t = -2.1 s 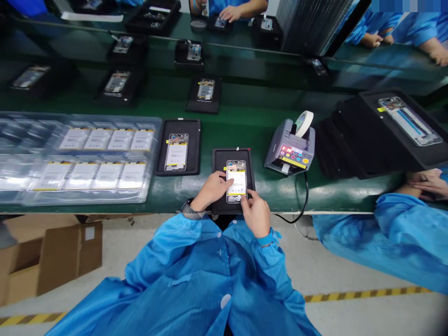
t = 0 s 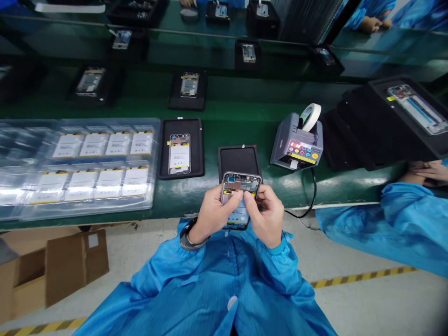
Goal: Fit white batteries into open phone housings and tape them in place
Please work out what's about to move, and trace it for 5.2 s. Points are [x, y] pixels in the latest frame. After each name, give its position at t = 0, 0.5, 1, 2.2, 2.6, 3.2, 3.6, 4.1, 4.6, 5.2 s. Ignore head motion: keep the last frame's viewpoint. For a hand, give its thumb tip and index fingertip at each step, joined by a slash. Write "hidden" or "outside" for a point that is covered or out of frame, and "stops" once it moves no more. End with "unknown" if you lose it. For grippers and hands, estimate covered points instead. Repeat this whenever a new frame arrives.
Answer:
open phone housing with white battery: [239, 199] [239, 203] [225, 193] [228, 183] [229, 178] [226, 177] [226, 176] [225, 176] [231, 177] [244, 175]
black phone tray: [239, 174] [239, 174] [239, 174] [239, 174] [239, 174] [239, 174] [239, 174] [239, 174] [239, 174] [244, 182]
small piece of white tape: hidden [294, 164] [294, 164] [295, 171] [236, 195] [235, 196] [235, 196] [233, 197] hidden hidden
left hand: [245, 192]/[240, 194] [242, 193]/[240, 195] [232, 179]/[228, 182] [227, 179]/[229, 172] [230, 179]/[229, 168] [227, 178]/[226, 166] [227, 177]/[226, 165] [226, 177]/[225, 166] [231, 178]/[231, 167] [249, 177]/[239, 164]
right hand: [246, 195]/[246, 196] [243, 194]/[245, 195] [303, 166]/[300, 174] [295, 174]/[295, 175] [238, 195]/[240, 198] [237, 194]/[239, 197] [237, 193]/[239, 197] [235, 194]/[248, 186] [234, 189]/[240, 187] [261, 197]/[262, 192]

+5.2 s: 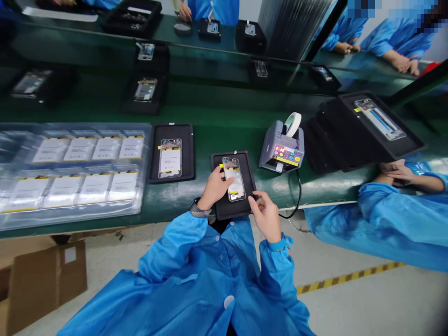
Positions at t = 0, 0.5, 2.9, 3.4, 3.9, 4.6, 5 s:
open phone housing: [379, 119] [379, 119] [241, 177] [224, 182] [222, 183] [226, 182] [228, 183]
black phone tray: [379, 125] [379, 125] [242, 188] [221, 191] stops
left hand: [238, 180]/[228, 168] [227, 188]/[208, 157] unknown
right hand: [249, 198]/[251, 195] [243, 211]/[252, 196] [260, 224]/[273, 207] [233, 223]/[236, 226] [233, 179]/[236, 182] [233, 178]/[235, 180] [236, 180]/[239, 181]

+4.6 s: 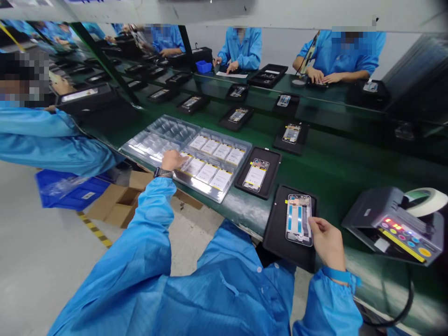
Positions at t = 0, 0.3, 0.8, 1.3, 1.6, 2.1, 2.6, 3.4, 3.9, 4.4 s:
open phone housing: [300, 219] [305, 222] [304, 225] [305, 226] [305, 227] [304, 224] [310, 223] [308, 224] [309, 226] [298, 230]
white battery: hidden hidden hidden hidden hidden [183, 160] [181, 158] [304, 226] [305, 228] [293, 233]
left hand: [190, 157]/[179, 157] [190, 161]/[179, 161] [188, 161]/[178, 159] [176, 167]/[176, 165] [185, 163]/[177, 159] [191, 160]/[176, 159] [183, 154]/[178, 155] [300, 226]/[295, 218] [304, 232]/[294, 212] [307, 224]/[298, 220]
right hand: [308, 219]/[307, 222] [316, 224]/[313, 226] [315, 229]/[312, 229] [316, 229]/[315, 231] [316, 229]/[315, 231] [316, 228]/[314, 230] [321, 227]/[316, 230] [318, 233]/[311, 232] [319, 237]/[311, 235] [301, 240]/[301, 240]

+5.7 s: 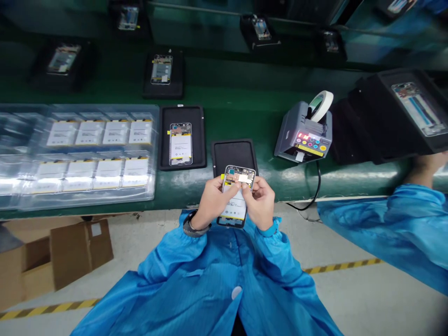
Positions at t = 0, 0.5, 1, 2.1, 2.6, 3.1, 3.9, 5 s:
open phone housing: [236, 195] [235, 165] [245, 155] [246, 151] [244, 149] [243, 147] [247, 149] [234, 159]
white battery: [235, 202] [235, 168] [246, 159] [246, 155] [244, 152] [243, 152] [246, 154] [234, 162]
small piece of white tape: [300, 157] [300, 157] [296, 156] [253, 164] [247, 163] [245, 161] hidden hidden
left hand: [242, 185]/[239, 184] [245, 151]/[240, 154] [248, 155]/[248, 147] [247, 156]/[249, 142] [247, 153]/[248, 140] [245, 152]/[247, 139] [247, 153]/[249, 140] [234, 205]/[235, 178]
right hand: [240, 184]/[242, 184] [306, 157]/[305, 166] [302, 152]/[302, 163] [255, 166]/[257, 172] [251, 166]/[253, 171] [250, 166]/[252, 169] [255, 157]/[251, 165] [240, 198]/[253, 177]

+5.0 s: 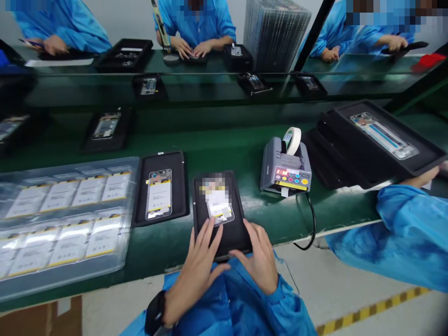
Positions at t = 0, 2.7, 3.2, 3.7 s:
open phone housing: [384, 135] [273, 194] [223, 205] [225, 206]
black phone tray: [386, 141] [286, 200] [231, 209] [232, 209]
left hand: [224, 258]/[221, 225] [8, 259]/[16, 248] [36, 253]/[27, 251] [65, 221]/[57, 212]
right hand: [231, 247]/[242, 219] [324, 246]/[313, 229] [250, 229]/[258, 222] [253, 225]/[260, 221]

